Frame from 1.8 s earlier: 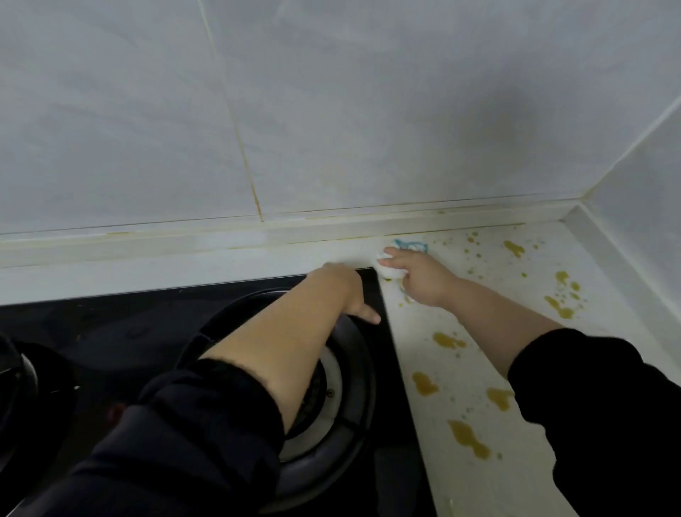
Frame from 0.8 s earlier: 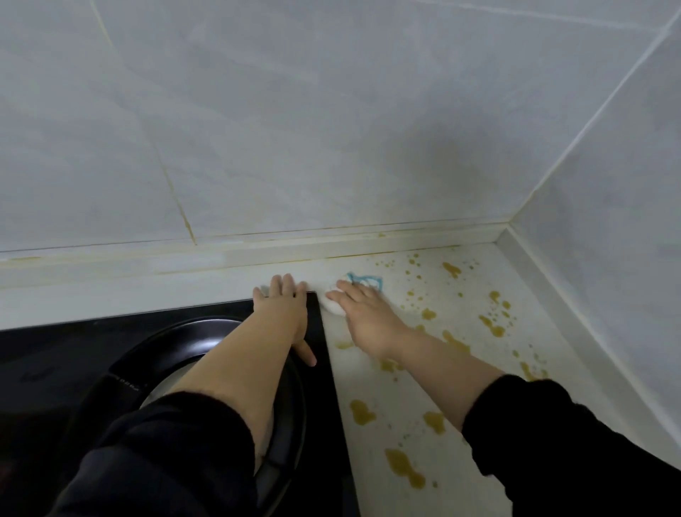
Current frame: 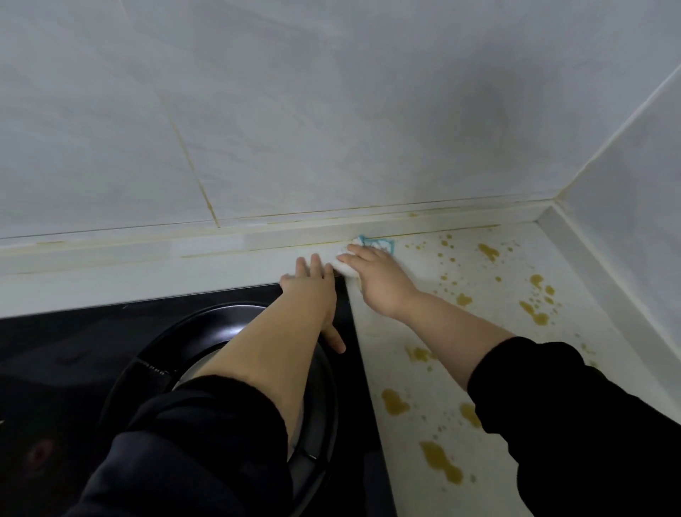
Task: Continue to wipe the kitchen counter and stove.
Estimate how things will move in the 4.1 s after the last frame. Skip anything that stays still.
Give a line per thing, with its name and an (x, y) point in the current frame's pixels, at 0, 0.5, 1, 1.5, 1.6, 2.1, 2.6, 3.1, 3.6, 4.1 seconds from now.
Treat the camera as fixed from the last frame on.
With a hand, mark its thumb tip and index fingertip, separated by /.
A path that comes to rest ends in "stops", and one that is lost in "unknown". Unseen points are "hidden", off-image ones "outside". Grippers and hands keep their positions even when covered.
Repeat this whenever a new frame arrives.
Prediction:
white cleaning cloth with blue trim: (364, 253) (458, 237) (420, 239) (392, 242) (434, 240) (315, 251) (349, 255) (243, 289) (82, 257) (425, 232)
left hand: (340, 350)/(326, 256) (339, 350)/(327, 257) (339, 349)/(327, 257) (341, 348)/(326, 257) (343, 349)/(328, 256) (250, 284)/(246, 290) (197, 297)/(225, 302) (80, 316)/(120, 300) (41, 344)/(78, 314) (320, 275)/(333, 248)
right hand: (368, 276)/(339, 247) (452, 255)/(445, 227) (424, 251)/(418, 230) (398, 255)/(383, 236) (436, 254)/(428, 235) (318, 274)/(315, 252) (354, 262)/(352, 262) (236, 271)/(241, 267) (62, 242)/(63, 249) (435, 212)/(415, 215)

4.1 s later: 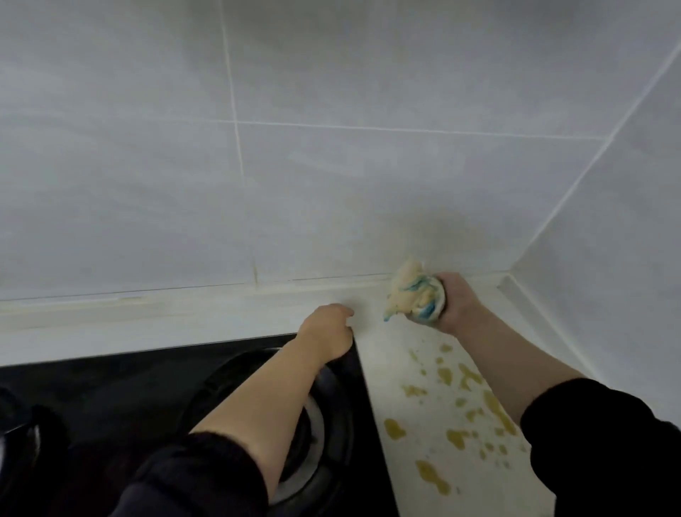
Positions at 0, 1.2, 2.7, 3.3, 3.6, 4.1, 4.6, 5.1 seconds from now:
white cleaning cloth with blue trim: (414, 294) (433, 299) (405, 306) (419, 337) (445, 363) (387, 364) (409, 422) (429, 438)
left hand: (341, 324)/(349, 305) (398, 332)/(392, 306) (357, 326)/(345, 306) (370, 330)/(344, 314) (383, 366)/(353, 349) (411, 444)/(361, 404) (409, 454)/(364, 419) (402, 467)/(366, 415)
right hand: (420, 281)/(407, 282) (431, 311)/(422, 293) (412, 329)/(388, 321) (429, 367)/(399, 356) (458, 362)/(430, 350) (397, 388)/(370, 374) (429, 448)/(395, 439) (450, 455)/(417, 456)

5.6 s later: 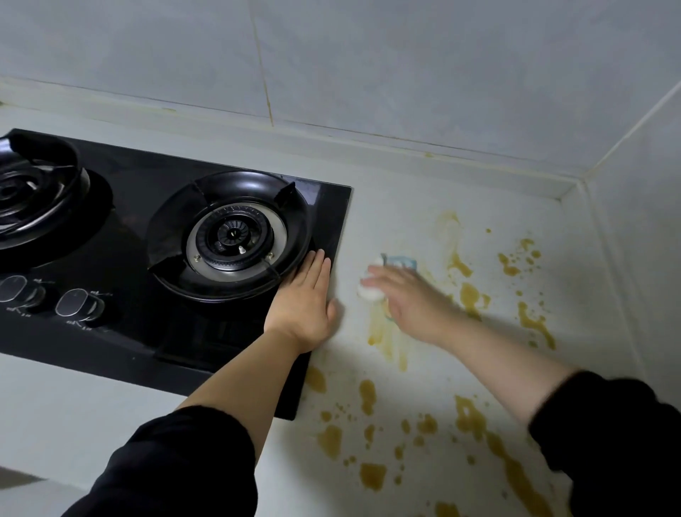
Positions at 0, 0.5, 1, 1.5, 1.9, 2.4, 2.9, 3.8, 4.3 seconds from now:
white cleaning cloth with blue trim: (385, 275) (407, 306) (471, 197) (444, 193) (432, 274) (421, 275) (473, 209) (517, 293) (515, 296)
left hand: (333, 298)/(325, 254) (354, 279)/(362, 254) (396, 237)/(392, 210) (395, 239)/(392, 211) (389, 240)/(387, 211) (386, 242)/(387, 212) (386, 238)/(387, 211) (428, 248)/(443, 240) (493, 241)/(491, 249)
right hand: (396, 303)/(364, 283) (423, 306)/(387, 291) (459, 211)/(451, 193) (442, 207)/(430, 195) (436, 295)/(411, 281) (429, 297)/(400, 287) (484, 215)/(466, 201) (528, 285)/(518, 273) (580, 261)/(562, 265)

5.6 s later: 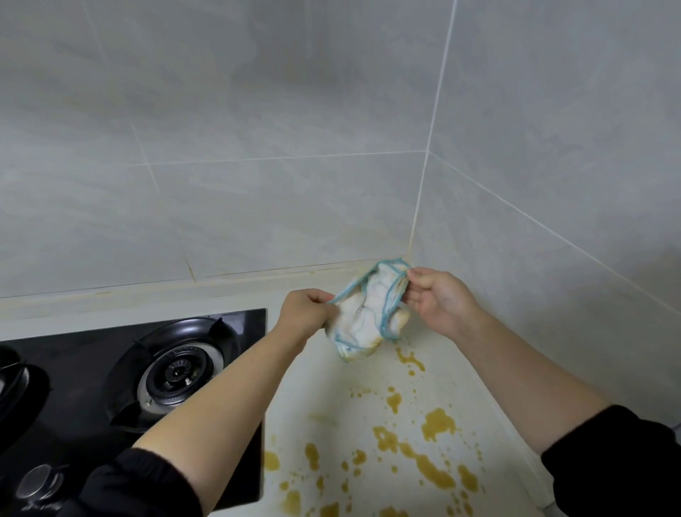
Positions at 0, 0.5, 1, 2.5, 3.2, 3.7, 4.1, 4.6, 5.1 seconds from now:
white cleaning cloth with blue trim: (369, 309) (356, 299) (352, 315) (354, 333) (364, 329) (364, 313) (360, 308) (362, 306) (369, 306)
left hand: (331, 315)/(338, 307) (307, 278)/(317, 271) (344, 296)/(357, 288) (346, 314)/(340, 312) (346, 332)/(342, 323) (370, 332)/(361, 333) (352, 324)/(347, 321) (362, 310)/(365, 314) (363, 315)/(360, 315)
right hand: (401, 276)/(396, 276) (403, 250)/(391, 256) (360, 279)/(348, 260) (381, 289)/(362, 301) (377, 318)/(367, 314) (365, 303)/(352, 304) (363, 304)/(370, 271) (371, 293)/(364, 290) (376, 289)/(363, 290)

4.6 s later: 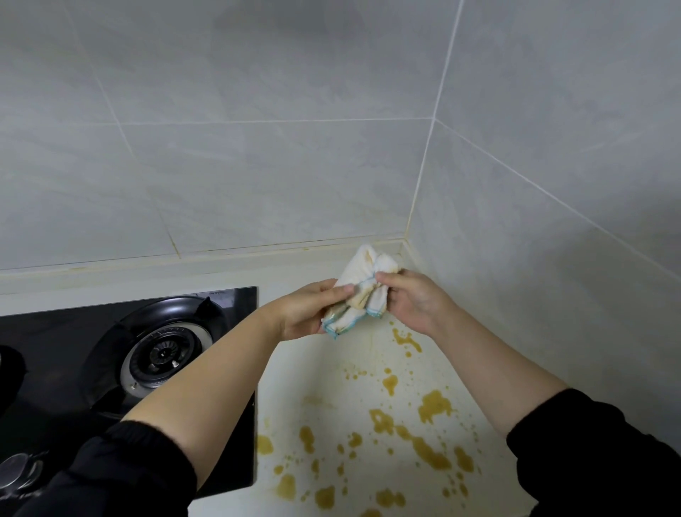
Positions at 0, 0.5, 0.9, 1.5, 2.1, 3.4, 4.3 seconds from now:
white cleaning cloth with blue trim: (362, 289) (369, 288) (400, 272) (379, 299) (372, 332) (399, 319) (415, 335)
left hand: (362, 294)/(364, 297) (362, 297)/(359, 297) (328, 313)/(320, 297) (325, 315)/(321, 296) stops
right hand: (372, 275)/(363, 271) (377, 270)/(362, 270) (395, 269)/(404, 257) (382, 302)/(374, 294) (371, 336)/(365, 332) (391, 322)/(403, 329) (417, 342)/(422, 347)

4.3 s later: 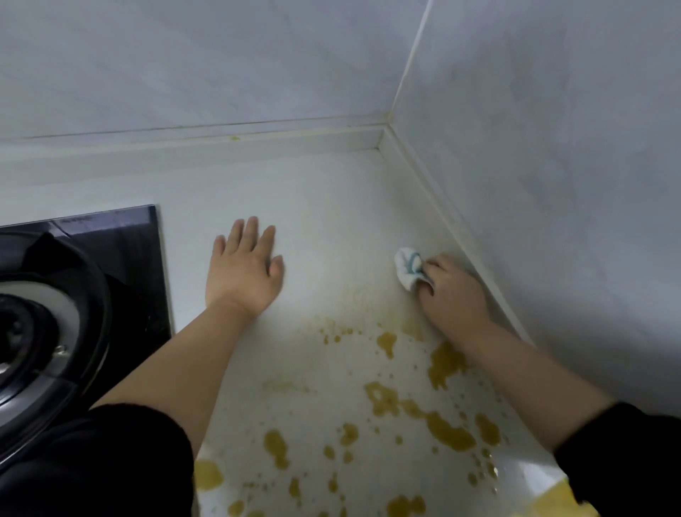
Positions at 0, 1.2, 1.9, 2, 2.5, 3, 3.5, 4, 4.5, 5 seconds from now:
white cleaning cloth with blue trim: (414, 269) (217, 210) (328, 282) (322, 246) (359, 258) (388, 271) (416, 257) (462, 360) (433, 307) (422, 297)
left hand: (275, 254)/(268, 224) (221, 277)/(198, 237) (243, 287)/(230, 248) (245, 290)/(234, 250) (260, 295)/(249, 257) (344, 298)/(338, 264) (350, 297)/(347, 259) (353, 296)/(350, 259) (353, 299)/(350, 262) (355, 303)/(351, 267)
right hand: (419, 279)/(422, 283) (230, 220)/(206, 205) (339, 292)/(316, 273) (332, 254)/(312, 230) (371, 262)/(354, 240) (402, 278)/(380, 254) (416, 265)/(405, 246) (464, 372)/(450, 347) (451, 323)/(430, 297) (434, 314)/(418, 297)

